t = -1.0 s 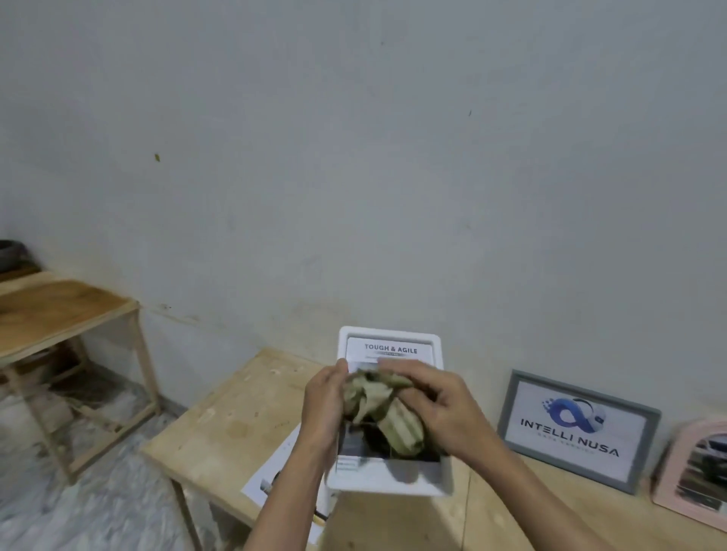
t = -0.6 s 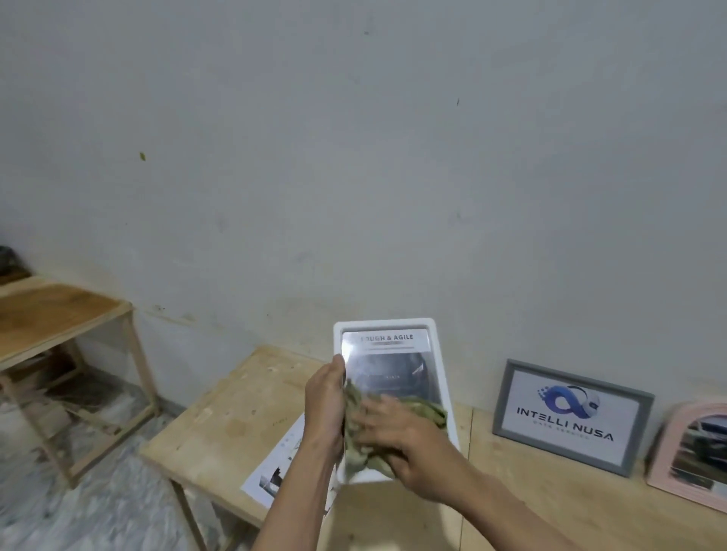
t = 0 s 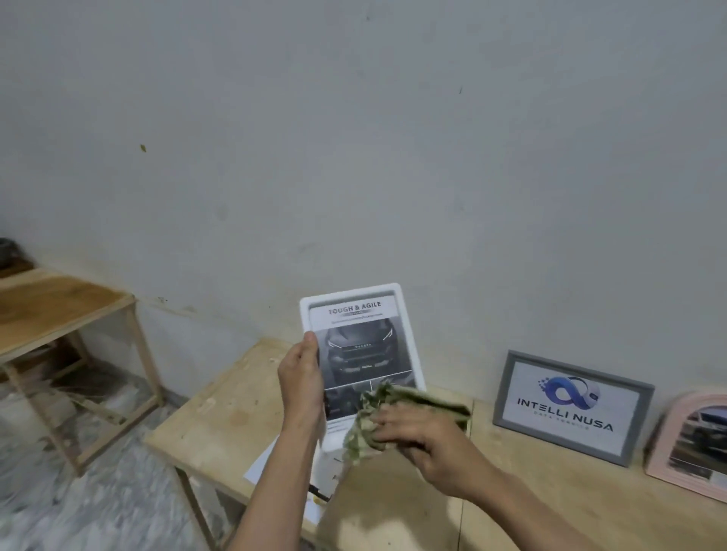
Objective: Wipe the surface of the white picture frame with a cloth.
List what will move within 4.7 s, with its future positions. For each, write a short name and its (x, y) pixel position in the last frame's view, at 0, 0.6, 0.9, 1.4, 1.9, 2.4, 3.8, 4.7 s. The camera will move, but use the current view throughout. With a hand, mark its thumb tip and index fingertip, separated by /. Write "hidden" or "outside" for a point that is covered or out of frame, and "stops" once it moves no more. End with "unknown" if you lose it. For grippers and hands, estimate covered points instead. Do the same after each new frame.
white picture frame: (363, 366) (379, 369) (400, 374) (390, 377) (372, 366) (440, 384) (433, 367) (425, 381)
green striped cloth: (398, 418) (384, 415) (391, 313) (391, 401) (394, 414) (430, 328) (435, 387) (471, 364)
left hand: (311, 332)/(336, 343) (325, 328)/(346, 344) (352, 325)/(370, 344) (338, 333)/(355, 354) (322, 331)/(342, 340) (391, 344)/(401, 357) (403, 348)/(411, 357) (393, 360)/(402, 371)
right hand: (394, 436)/(372, 431) (365, 439)/(346, 434) (419, 318)/(397, 292) (421, 366)/(386, 347) (423, 444)/(395, 411) (411, 340)/(395, 316) (434, 400)/(417, 395) (451, 377)/(448, 383)

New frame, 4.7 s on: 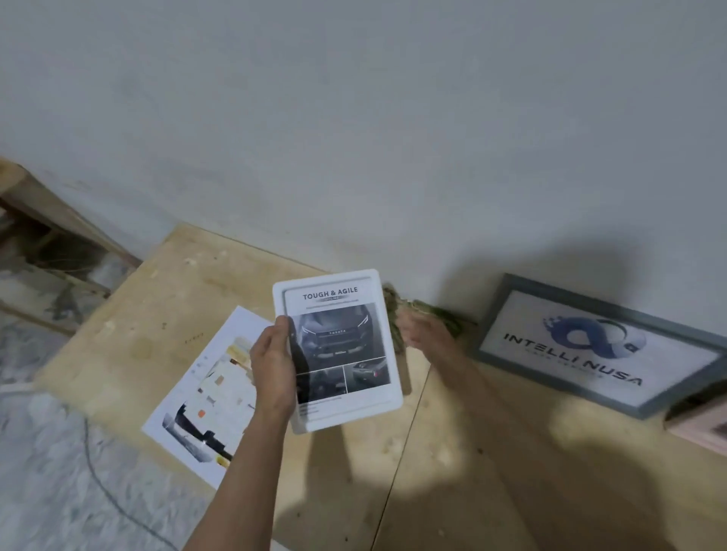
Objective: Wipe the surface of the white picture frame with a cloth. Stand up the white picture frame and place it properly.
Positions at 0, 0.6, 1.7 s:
white picture frame: (337, 349) outside outside
green striped cloth: (423, 315) (442, 407) hidden
left hand: (285, 317)/(297, 338) (614, 501)/(631, 490) outside
right hand: (395, 320)/(391, 326) outside outside

